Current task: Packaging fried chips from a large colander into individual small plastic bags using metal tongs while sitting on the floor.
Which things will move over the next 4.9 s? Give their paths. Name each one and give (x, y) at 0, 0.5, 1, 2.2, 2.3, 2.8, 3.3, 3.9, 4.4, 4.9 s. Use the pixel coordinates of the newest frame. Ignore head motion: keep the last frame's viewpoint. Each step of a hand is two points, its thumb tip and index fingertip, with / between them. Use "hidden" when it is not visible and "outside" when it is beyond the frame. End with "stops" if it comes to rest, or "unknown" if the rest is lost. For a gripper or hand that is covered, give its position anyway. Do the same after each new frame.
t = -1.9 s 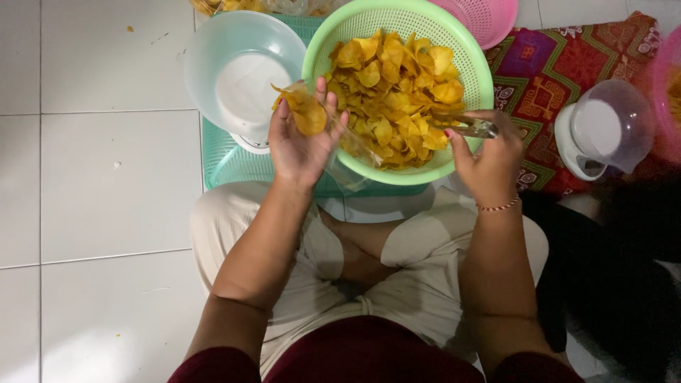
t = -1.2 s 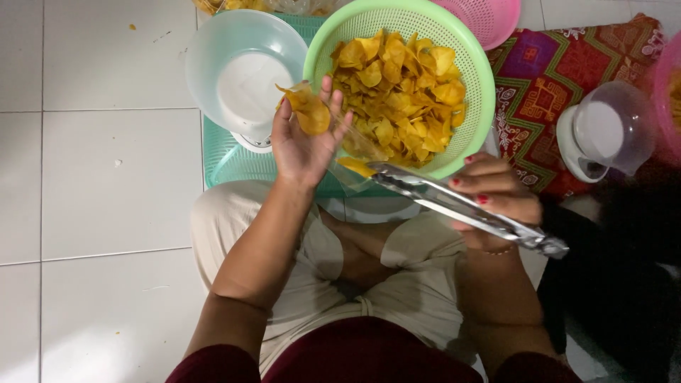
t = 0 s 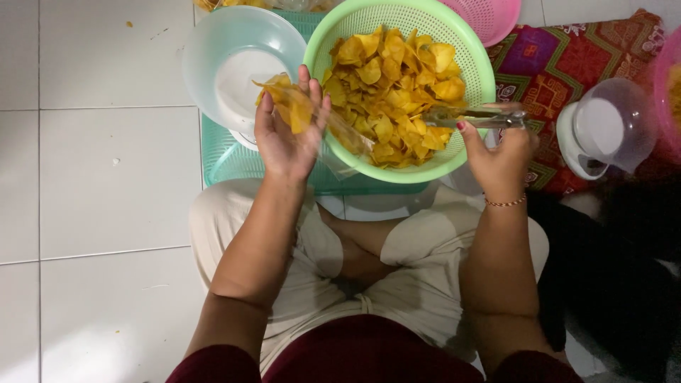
metal tongs: (476, 118) (516, 133) (416, 185) (475, 120) (487, 119) (469, 120) (476, 120) (423, 289) (399, 364) outside
small clear plastic bag of chips: (305, 115) (306, 116) (311, 121) (313, 118) (312, 117) (312, 117) (312, 119) (328, 175) (294, 215) (273, 242)
left hand: (267, 96)/(283, 76) (268, 95)/(285, 77) (280, 101)/(296, 79) (273, 98)/(290, 75) (273, 98)/(289, 76) (272, 97)/(288, 76) (273, 99)/(291, 76) (300, 146)/(324, 133) (255, 190)/(288, 162) (240, 204)/(275, 186)
right hand: (464, 125)/(479, 114) (504, 135)/(533, 123) (399, 191)/(427, 174) (456, 125)/(471, 110) (468, 126)/(487, 110) (452, 129)/(467, 110) (461, 123)/(479, 110) (410, 304)/(437, 298) (389, 365)/outside outside

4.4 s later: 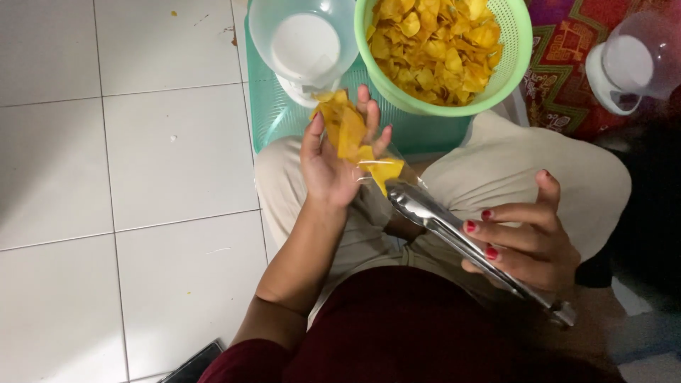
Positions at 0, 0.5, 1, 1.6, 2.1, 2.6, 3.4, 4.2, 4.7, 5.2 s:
metal tongs: (473, 249) (405, 304) (389, 270) (450, 250) (574, 168) (473, 67) (451, 83) (454, 80) (481, 58) (456, 51)
small clear plastic bag of chips: (354, 140) (337, 168) (368, 169) (391, 149) (393, 144) (392, 141) (331, 99) (334, 53) (340, 93) (309, 108)
left hand: (319, 118)/(347, 89) (305, 133)/(336, 114) (353, 153)/(381, 136) (388, 113)/(426, 104) (370, 114)/(393, 98) (372, 114)/(396, 95) (317, 78)/(324, 81) (317, 30)/(330, 36) (312, 72)/(333, 58) (273, 96)/(291, 73)
right hand: (462, 255)/(495, 258) (406, 303)/(411, 311) (395, 276)/(395, 274) (449, 263)/(470, 250) (562, 222)/(597, 141) (455, 86)/(472, 45) (438, 99)/(445, 67) (442, 95)/(451, 59) (481, 62)/(491, 53) (465, 52)/(467, 57)

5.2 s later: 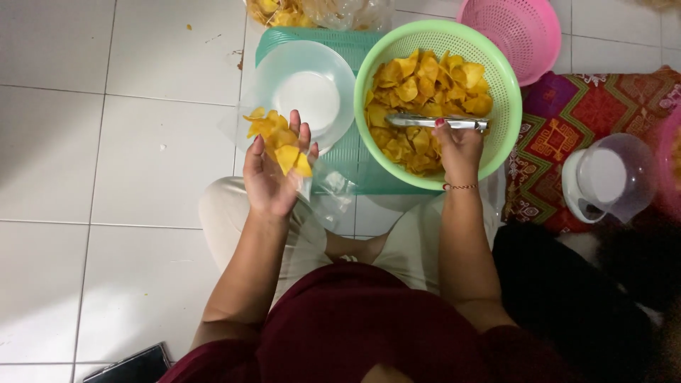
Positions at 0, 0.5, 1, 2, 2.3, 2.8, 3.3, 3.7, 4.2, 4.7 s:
metal tongs: (436, 122) (462, 120) (500, 138) (566, 168) (433, 128) (419, 143) (424, 138) (411, 148) (454, 137) (423, 188)
small clear plastic bag of chips: (287, 151) (280, 147) (232, 152) (174, 143) (270, 137) (265, 150) (266, 153) (269, 155) (263, 151) (280, 141)
left hand: (256, 136)/(278, 117) (244, 134)/(265, 111) (221, 137)/(235, 131) (151, 137)/(168, 114) (235, 126)/(256, 108) (237, 136)/(260, 120) (235, 143)/(257, 126) (242, 144)/(262, 129) (228, 140)/(253, 121) (242, 134)/(268, 106)
right hand: (443, 125)/(445, 129) (473, 125)/(479, 119) (547, 151)/(529, 138) (631, 191)/(603, 160) (432, 125)/(453, 110) (401, 151)/(423, 114) (411, 150)/(421, 121) (400, 157)/(398, 134) (458, 150)/(458, 126) (451, 184)/(426, 173)

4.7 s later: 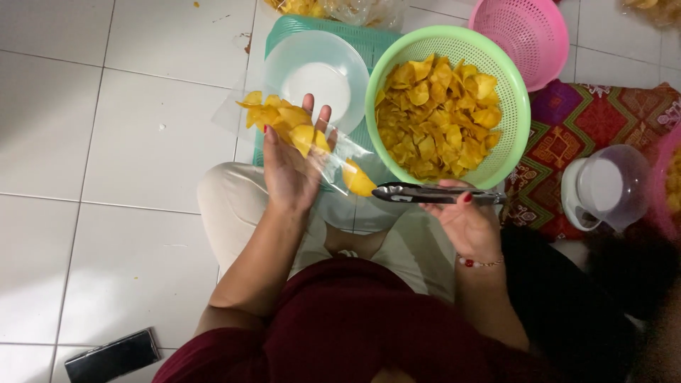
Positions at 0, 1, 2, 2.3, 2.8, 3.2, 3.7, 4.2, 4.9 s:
metal tongs: (438, 195) (394, 194) (441, 208) (423, 211) (430, 212) (436, 217) (510, 177) (452, 150) (450, 123)
small clear plastic bag of chips: (298, 136) (301, 138) (289, 138) (308, 142) (321, 139) (313, 144) (312, 142) (312, 147) (311, 151)
left hand: (261, 126)/(288, 99) (316, 151)/(323, 124) (281, 130)/(294, 114) (307, 139)/(319, 120) (331, 148)/(322, 114) (288, 129)/(303, 107) (283, 124)/(313, 107) (281, 127)/(309, 110) (281, 133)/(308, 115)
right hand: (468, 193)/(443, 180) (429, 192)/(400, 177) (432, 237)/(458, 190) (412, 231)/(427, 209) (422, 234)/(436, 212) (429, 236)/(442, 216) (505, 210)/(547, 163) (435, 153)/(453, 140) (437, 128)/(451, 110)

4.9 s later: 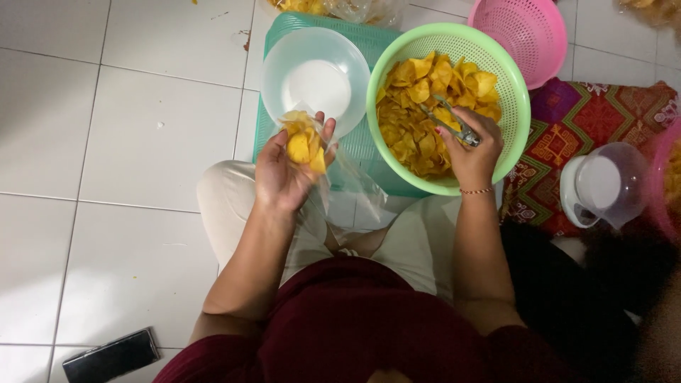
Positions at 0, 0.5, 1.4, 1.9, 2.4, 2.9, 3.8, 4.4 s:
metal tongs: (452, 121) (443, 111) (506, 221) (518, 251) (432, 220) (413, 212) (463, 144) (426, 103)
small clear plastic bag of chips: (313, 149) (311, 151) (314, 148) (311, 147) (322, 150) (327, 153) (311, 160) (309, 163)
left hand: (284, 131)/(310, 113) (283, 135)/(307, 116) (287, 134)/(308, 114) (279, 132)/(303, 112) (290, 135)/(312, 119) (295, 138)/(317, 124) (280, 139)/(298, 123) (280, 145)/(297, 128)
right hand: (438, 126)/(453, 109) (422, 119)/(437, 99) (506, 245)/(517, 216) (533, 281)/(532, 250) (420, 243)/(432, 230) (403, 235)/(411, 211) (444, 159)/(469, 125) (418, 108)/(417, 93)

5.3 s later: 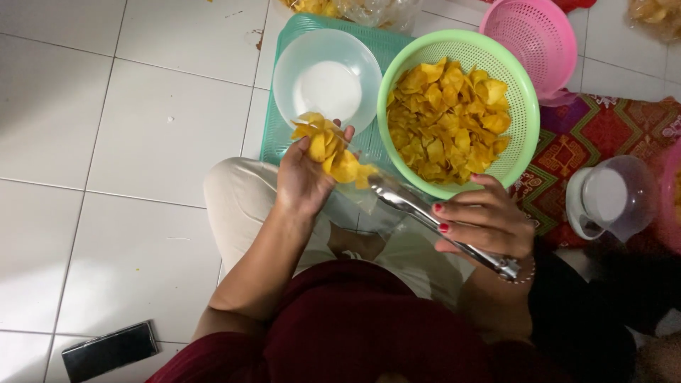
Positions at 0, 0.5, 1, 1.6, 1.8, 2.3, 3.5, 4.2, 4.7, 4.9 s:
metal tongs: (442, 227) (422, 214) (467, 149) (427, 119) (445, 125) (531, 184) (417, 209) (465, 217) (529, 186) (517, 175)
small clear plastic bag of chips: (335, 157) (332, 156) (314, 155) (319, 160) (319, 160) (323, 153) (347, 156) (325, 146) (335, 126) (335, 122)
left hand: (306, 139)/(323, 122) (303, 138)/(319, 122) (283, 139)/(300, 121) (288, 142)/(303, 127) (288, 142)/(304, 127) (292, 138)/(316, 120) (323, 147)/(342, 129) (296, 132)/(317, 114) (322, 122)/(341, 113) (320, 127)/(337, 117)
right hand: (432, 242)/(443, 234) (416, 235)/(421, 219) (451, 163)/(472, 137) (419, 127)/(416, 108) (438, 130)/(438, 113) (518, 202)/(544, 179) (411, 222)/(417, 211) (454, 249)/(472, 220) (525, 215)/(565, 176) (519, 197)/(555, 164)

